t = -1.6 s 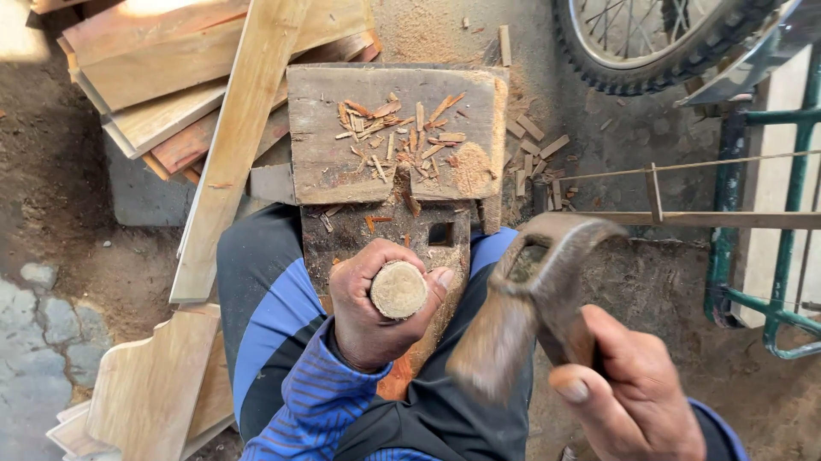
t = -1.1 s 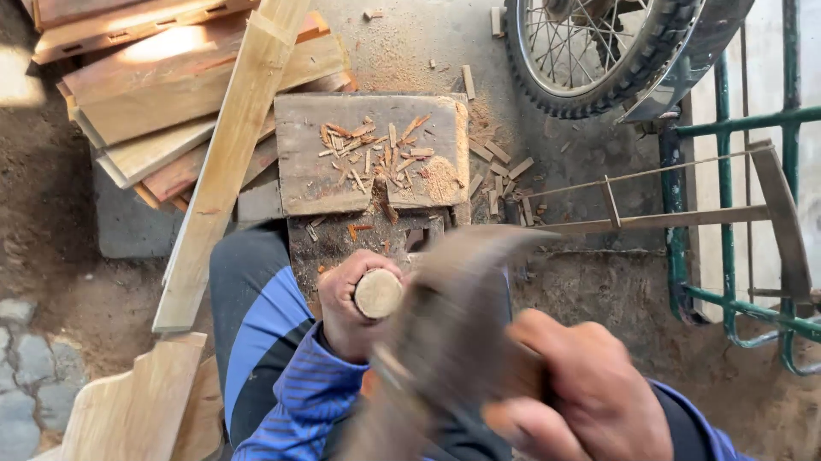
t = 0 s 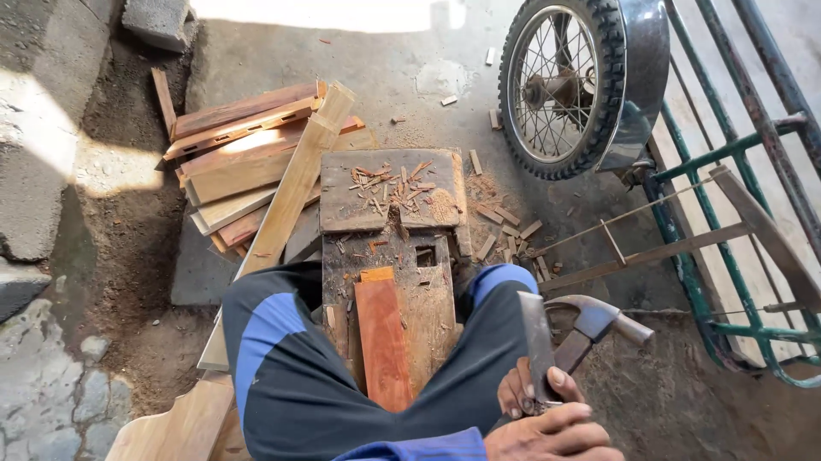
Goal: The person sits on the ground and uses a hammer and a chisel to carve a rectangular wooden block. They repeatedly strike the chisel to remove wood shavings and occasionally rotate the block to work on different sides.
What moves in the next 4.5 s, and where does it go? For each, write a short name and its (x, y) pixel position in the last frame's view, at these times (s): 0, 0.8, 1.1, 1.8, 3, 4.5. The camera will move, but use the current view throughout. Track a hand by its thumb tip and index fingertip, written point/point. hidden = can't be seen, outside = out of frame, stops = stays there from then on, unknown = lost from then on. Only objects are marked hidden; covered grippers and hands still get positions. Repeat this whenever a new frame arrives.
claw hammer with dark wooden handle: (572, 348) (564, 357) (560, 350) (536, 345) (546, 348) (509, 320)
wide chisel with wooden handle: (545, 391) (552, 392) (552, 380) (536, 373) (540, 377) (507, 363)
reddish rectangular wooden block: (382, 339) (390, 350) (373, 345) (318, 316) (389, 318) (378, 306)
right hand: (560, 366)/(536, 389) (552, 368)/(542, 389) (558, 357)/(542, 370) (540, 344)/(528, 355) (542, 350)/(529, 360) (511, 336)/(492, 342)

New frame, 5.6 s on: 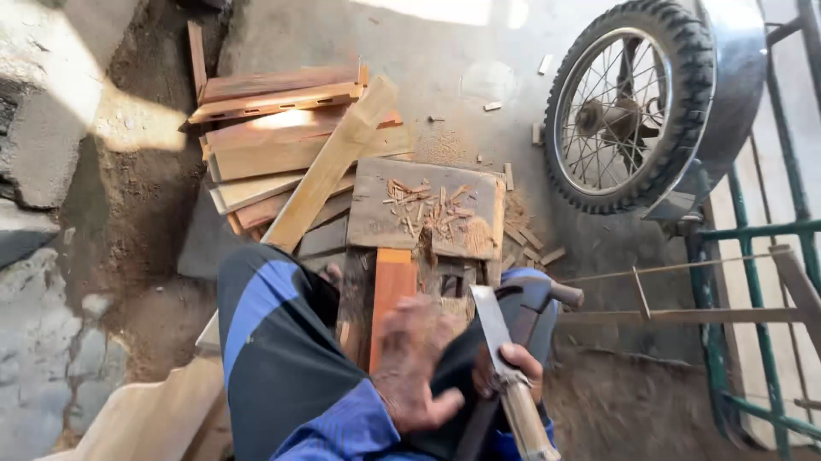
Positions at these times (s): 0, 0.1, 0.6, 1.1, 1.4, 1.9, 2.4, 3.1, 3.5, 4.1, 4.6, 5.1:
claw hammer with dark wooden handle: (516, 339) (505, 317) (490, 281) (522, 318) (523, 316) (518, 321) (489, 304) (445, 257) (449, 257) (451, 254) (485, 258) (523, 227)
wide chisel with wooden handle: (508, 374) (495, 359) (456, 313) (402, 206) (406, 208) (408, 212) (407, 219) (401, 226) (405, 227) (405, 225) (409, 241) (415, 228)
left hand: (453, 387)/(440, 307) (475, 436)/(493, 349) (473, 333)/(485, 308) (435, 216)/(422, 203) (436, 219)/(423, 206) (437, 222)/(424, 209) (435, 230)/(423, 216) (430, 247)/(426, 220) (433, 249)/(431, 224) (432, 250)/(429, 226) (426, 253)/(424, 236) (433, 248)/(427, 234)
right hand: (514, 348)/(500, 369) (509, 373)/(495, 391) (481, 311)/(471, 313) (480, 340)/(486, 346) (480, 338)/(486, 343) (479, 336)/(484, 339) (475, 323)/(462, 319) (440, 277)/(455, 273) (444, 275)/(458, 277) (450, 275)/(468, 275) (456, 280)/(470, 285) (510, 264)/(509, 243)

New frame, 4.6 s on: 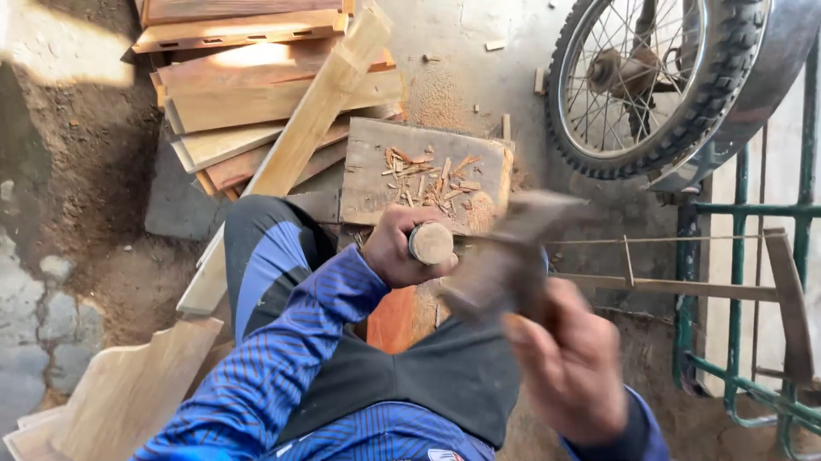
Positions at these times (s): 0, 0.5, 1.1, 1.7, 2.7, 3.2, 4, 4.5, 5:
claw hammer with dark wooden handle: (523, 282) (587, 264) (542, 307) (556, 323) (528, 278) (550, 269) (504, 275) (531, 357) (622, 360)
wide chisel with wooden handle: (426, 245) (432, 227) (380, 207) (395, 221) (422, 232) (429, 234) (432, 246) (387, 175) (458, 272)
left hand: (446, 261)/(444, 239) (454, 254)/(446, 235) (417, 233)/(406, 218) (428, 240)/(417, 231) (450, 251)/(440, 238) (457, 256)/(447, 239) (458, 266)/(454, 246) (435, 181)/(407, 165) (524, 280)/(502, 279)
right hand: (488, 307)/(502, 310) (569, 312)/(564, 277) (514, 330)/(508, 326) (549, 343)/(532, 348) (519, 308)/(512, 304) (519, 296)/(531, 305) (493, 300)/(505, 288) (488, 373)/(497, 371) (544, 399)/(533, 399)

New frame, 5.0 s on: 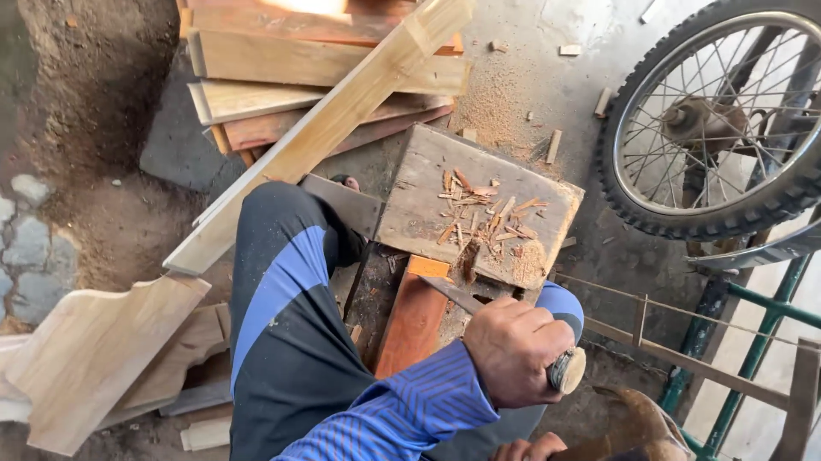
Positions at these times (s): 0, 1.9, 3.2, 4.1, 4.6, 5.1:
claw hammer with dark wooden handle: (622, 438) (635, 414) hidden hidden (576, 445) (575, 424)
wide chisel with wooden handle: (500, 328) (481, 319) (478, 307) (476, 307) (478, 217) (498, 262)
left hand: (574, 361)/(551, 353) (548, 368)/(529, 330) (542, 355)/(532, 322) (541, 346)/(521, 316) (531, 253)/(510, 224) (541, 293)/(520, 270)
right hand: (532, 454)/(519, 450) (630, 454)/(608, 427) unknown

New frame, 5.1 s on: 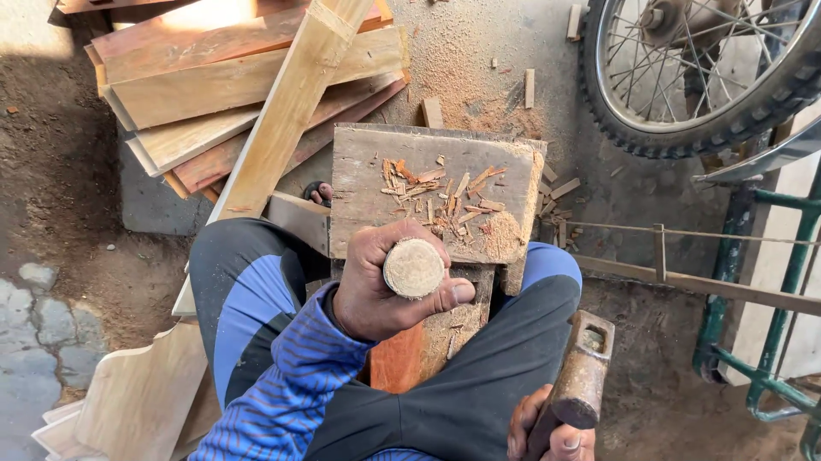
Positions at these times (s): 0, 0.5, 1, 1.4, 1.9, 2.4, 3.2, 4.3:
claw hammer with dark wooden handle: (564, 400) (553, 400) (554, 335) (502, 316) (490, 344) (533, 377) (523, 378) (487, 338)
wide chisel with wooden handle: (412, 271) (416, 263) (424, 270) (422, 278) (418, 302) (399, 303) (379, 316) (412, 293)
left hand: (464, 296)/(439, 274) (466, 291)/(443, 266) (471, 294)/(451, 270) (468, 320)/(457, 284) (461, 328)/(455, 297) (446, 317)/(429, 299) (431, 329)/(415, 310) (453, 333)/(455, 295)
right hand: (576, 439)/(528, 419) (567, 431)/(525, 415) (572, 389)/(538, 374) (531, 367)/(535, 378) (495, 379)/(507, 385) (544, 423)/(508, 411) (537, 421)/(501, 413) (501, 388)/(512, 391)

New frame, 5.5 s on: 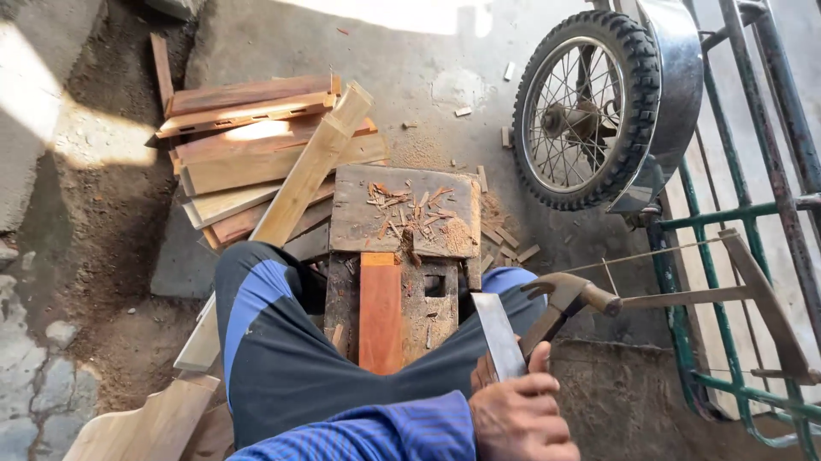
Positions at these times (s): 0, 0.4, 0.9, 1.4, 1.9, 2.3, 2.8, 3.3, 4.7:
claw hammer with dark wooden handle: (545, 327) (533, 350) (528, 341) (515, 327) (505, 326) (495, 332) (470, 319) (458, 301) (520, 316)
wide chisel with wooden handle: (516, 382) (523, 397) (515, 387) (507, 371) (499, 369) (493, 376) (460, 371) (444, 342) (383, 222)
reddish rectangular wooden block: (380, 314) (380, 314) (376, 321) (369, 314) (343, 317) (368, 329) (368, 316) (367, 284) (367, 284)
left hand: (553, 439)/(557, 431) (473, 374)/(462, 340) (391, 309)/(342, 267) (362, 347)/(319, 268) (326, 261)/(322, 245) (397, 294)/(346, 261) (387, 295)/(340, 256) (483, 342)/(494, 331) (415, 229)/(400, 219)
right hand: (530, 361)/(509, 370) (528, 360)/(515, 379) (518, 355)/(505, 365) (509, 341)/(498, 357) (498, 341)/(488, 361) (492, 344)/(467, 340) (458, 341)/(435, 339) (455, 385)/(447, 401) (495, 329)/(501, 341)

